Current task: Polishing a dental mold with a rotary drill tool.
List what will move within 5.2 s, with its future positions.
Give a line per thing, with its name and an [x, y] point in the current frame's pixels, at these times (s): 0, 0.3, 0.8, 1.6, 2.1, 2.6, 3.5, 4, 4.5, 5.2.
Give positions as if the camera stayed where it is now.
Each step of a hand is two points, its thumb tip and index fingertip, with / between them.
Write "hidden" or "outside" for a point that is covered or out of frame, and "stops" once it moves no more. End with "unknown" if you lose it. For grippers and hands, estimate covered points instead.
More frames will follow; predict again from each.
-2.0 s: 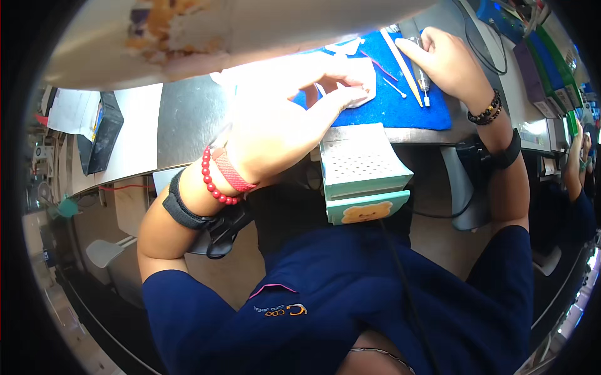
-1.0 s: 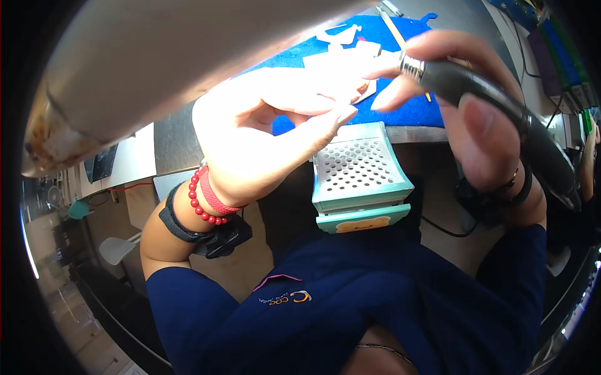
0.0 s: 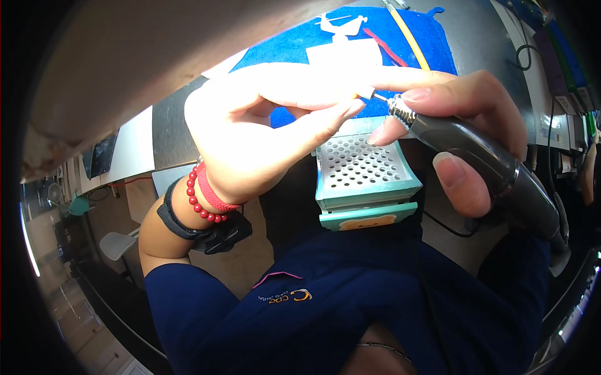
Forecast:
dark gray rotary drill handpiece: [483, 159] [483, 160] [484, 159] [483, 159] [480, 159] [479, 160] [482, 158] [484, 164] [500, 111] [451, 29]
dental mold on white base: [345, 58] [345, 58] [345, 58] [345, 58] [345, 58] [345, 58] [345, 58] [345, 58] [345, 58] [357, 67]
left hand: [333, 111]/[330, 99] [331, 109]/[328, 98] [332, 110]/[327, 96] [330, 113]/[324, 99] [329, 111]/[324, 97] [329, 109]/[324, 96] [329, 108]/[322, 96] [331, 110]/[323, 98] [335, 109]/[331, 85] [343, 94]/[350, 73]
right hand: [445, 187]/[416, 99] [443, 184]/[414, 98] [445, 182]/[415, 95] [445, 181]/[413, 98] [443, 179]/[413, 94] [438, 183]/[410, 100] [444, 181]/[414, 96] [442, 188]/[415, 102] [499, 121]/[435, 41] [437, 4]/[424, 6]

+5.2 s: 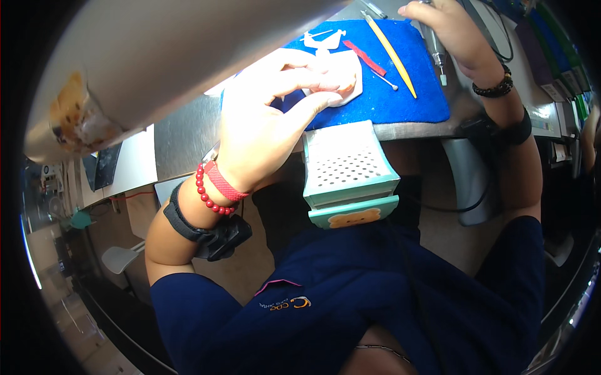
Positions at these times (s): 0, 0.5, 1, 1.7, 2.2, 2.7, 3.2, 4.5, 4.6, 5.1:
dark gray rotary drill handpiece: [427, 33] [415, 21] [408, 20] [396, 19] stops
dental mold on white base: [338, 78] [339, 78] [339, 75] [337, 79] [336, 79] [336, 79] [342, 85] [341, 98] [341, 99] [344, 112]
small dental crown: hidden hidden hidden hidden hidden hidden hidden [333, 73] [333, 74] [334, 90]
left hand: [327, 103]/[333, 84] [323, 101]/[327, 81] [329, 105]/[330, 87] [328, 104]/[329, 77] [329, 103]/[330, 79] [329, 102]/[332, 78] [330, 103]/[325, 83] [340, 120]/[326, 58] [341, 123]/[325, 59] [348, 141]/[333, 73]
right hand: [413, 10]/[401, 13] [406, 16]/outside [406, 21]/outside [377, 79]/[370, 63] [386, 57]/[382, 38] [383, 57]/[385, 42] [366, 91]/[355, 59] [366, 115]/[353, 77] [366, 114]/[353, 78] [374, 118]/[351, 84]

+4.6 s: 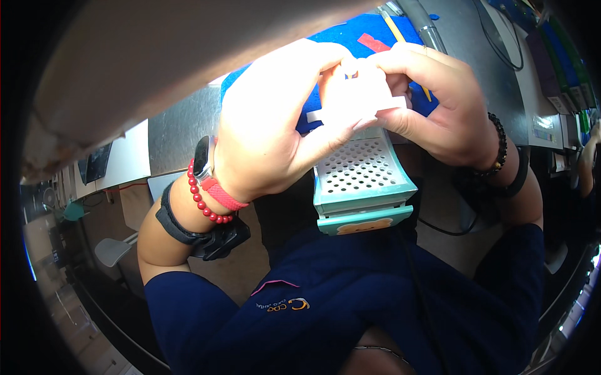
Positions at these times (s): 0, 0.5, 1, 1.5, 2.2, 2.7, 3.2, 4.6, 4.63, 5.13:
dental mold on white base: [357, 97] [358, 112] [350, 98] [350, 103] stops
small dental crown: [350, 69] [349, 86] [331, 75] [338, 81] [339, 81] [342, 79] stops
left hand: [354, 123]/[343, 53] [360, 143]/[350, 68] [359, 140]/[332, 60] [360, 142]/[343, 64] [361, 137]/[343, 62] [356, 135]/[342, 62] [358, 136]/[345, 65] [356, 138]/[347, 69] [356, 138]/[347, 68] [358, 138]/[337, 61]
right hand: [380, 115]/[370, 76] [388, 119]/[368, 82] [410, 109]/[395, 63] [391, 121]/[376, 69] [379, 123]/[369, 74] [384, 120]/[370, 73] [384, 118]/[373, 76] stops

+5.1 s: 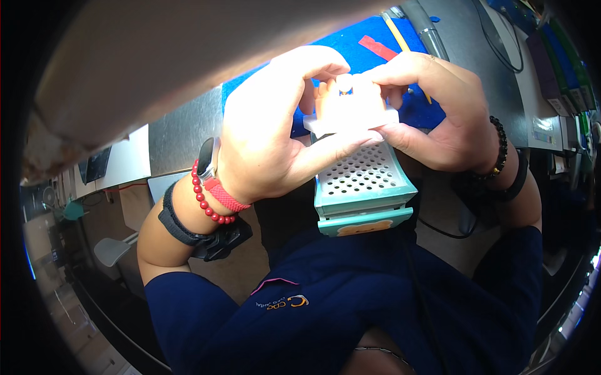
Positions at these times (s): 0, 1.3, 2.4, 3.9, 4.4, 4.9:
dental mold on white base: [351, 110] [354, 113] [357, 118] [359, 123] stops
small dental crown: [345, 84] [347, 89] [350, 94] [353, 101] stops
left hand: [358, 140]/[338, 63] [359, 143]/[347, 70] [357, 145]/[351, 78] [358, 148]/[355, 85] stops
right hand: [388, 123]/[372, 82] [391, 122]/[373, 83] [390, 127]/[373, 88] [391, 128]/[376, 95] [392, 126]/[375, 94] unknown

